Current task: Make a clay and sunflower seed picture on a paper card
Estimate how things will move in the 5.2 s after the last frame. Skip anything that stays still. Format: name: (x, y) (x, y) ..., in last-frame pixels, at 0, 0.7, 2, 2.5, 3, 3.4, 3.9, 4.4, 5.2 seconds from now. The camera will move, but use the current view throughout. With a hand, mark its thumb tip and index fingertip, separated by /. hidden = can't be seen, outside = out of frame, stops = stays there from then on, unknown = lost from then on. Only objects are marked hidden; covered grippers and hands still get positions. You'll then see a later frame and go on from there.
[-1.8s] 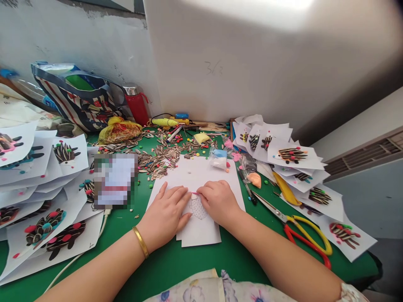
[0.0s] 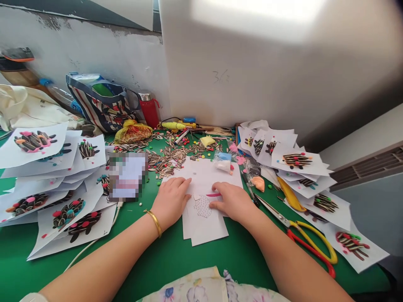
white paper card with hedgehog sketch: (204, 211) (200, 184) (198, 192) stops
pink clay modelling tool: (214, 195) (227, 178) (198, 200) (194, 199) (194, 198) (196, 198) (193, 198) (194, 198) (198, 198)
left hand: (188, 194)/(192, 181) (182, 186)/(178, 187) (187, 201)/(190, 197) stops
right hand: (211, 205)/(214, 191) (220, 183)/(218, 173) (204, 198)/(202, 200) (199, 198)/(199, 201) (200, 197)/(199, 200) (203, 195)/(199, 196) (198, 197)/(198, 199) (200, 198)/(198, 200) (204, 196)/(202, 198)

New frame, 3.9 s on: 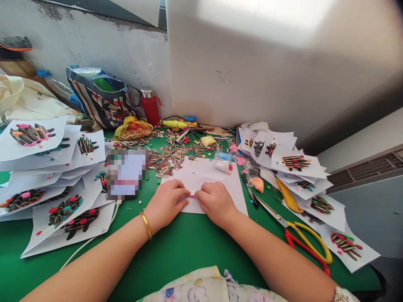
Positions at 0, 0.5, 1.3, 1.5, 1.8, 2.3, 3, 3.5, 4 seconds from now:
pink clay modelling tool: (193, 197) (194, 197) (198, 197) (198, 196) (198, 196) (199, 197) (200, 197) (204, 194) (203, 198)
left hand: (187, 200)/(190, 196) (187, 200)/(190, 196) (187, 201)/(191, 196) (188, 201)/(191, 196) (187, 201)/(193, 193) (186, 201)/(194, 190) (186, 201)/(198, 192) (186, 199)/(194, 193) (185, 201)/(195, 188)
right hand: (199, 196)/(198, 198) (200, 197)/(198, 199) (204, 195)/(202, 197) (204, 194)/(202, 196) (204, 194)/(202, 196) (205, 194)/(201, 196) (206, 195)/(202, 197) (207, 195)/(204, 194) (210, 198)/(200, 194)

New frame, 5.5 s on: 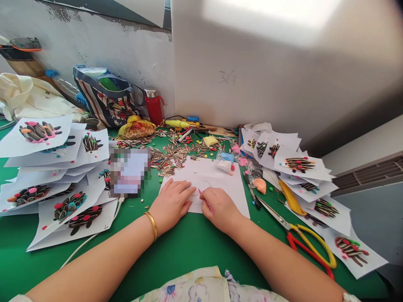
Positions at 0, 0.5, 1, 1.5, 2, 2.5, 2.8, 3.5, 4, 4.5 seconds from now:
pink clay modelling tool: (207, 202) (207, 202) (208, 206) (209, 208) (206, 204) (206, 201) (208, 201) (212, 194) stops
left hand: (188, 201)/(197, 191) (189, 200)/(196, 190) (189, 201)/(195, 195) (189, 201)/(193, 198) (188, 201)/(193, 198) (189, 201)/(193, 197) (189, 202)/(193, 197) (189, 201)/(194, 197) (189, 202)/(197, 195) (193, 203)/(198, 192)
right hand: (206, 201)/(201, 203) (206, 201)/(201, 202) (205, 204)/(201, 205) (207, 207)/(200, 206) (207, 204)/(198, 203) (206, 201)/(197, 200) (208, 200)/(199, 200) (212, 196)/(204, 196) stops

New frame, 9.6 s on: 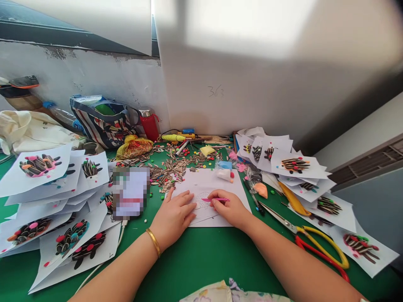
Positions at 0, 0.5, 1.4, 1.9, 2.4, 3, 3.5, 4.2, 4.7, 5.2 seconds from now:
pink clay modelling tool: (215, 200) (215, 202) (212, 205) (210, 216) (207, 219) (208, 220) (210, 215) (210, 217) (212, 209) (222, 210)
right hand: (214, 202)/(208, 200) (214, 203)/(208, 201) (213, 205)/(206, 205) (210, 213)/(208, 218) (207, 213)/(207, 218) (207, 215)/(207, 219) (212, 211)/(210, 213) (208, 215)/(202, 216) (210, 206)/(205, 206) (223, 201)/(218, 201)

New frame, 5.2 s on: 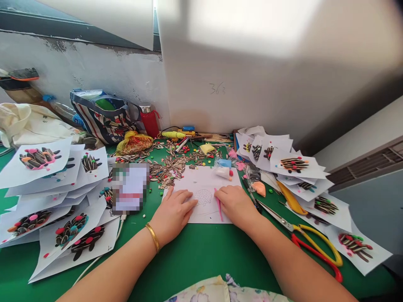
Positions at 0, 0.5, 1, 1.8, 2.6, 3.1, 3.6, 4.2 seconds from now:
small plastic bag of black clay: (252, 174) (250, 171) (240, 173) (202, 207) stops
left hand: (191, 208)/(199, 203) (189, 209)/(198, 198) (192, 209)/(198, 198) (191, 203)/(190, 202) (195, 207)/(196, 211) (194, 206)/(194, 208) (192, 202)/(190, 204) (193, 205)/(195, 207)
right hand: (221, 198)/(216, 198) (248, 177)/(248, 166) (236, 177)/(235, 165) (199, 212)/(197, 198) (200, 213)/(197, 201) (201, 212)/(198, 200) stops

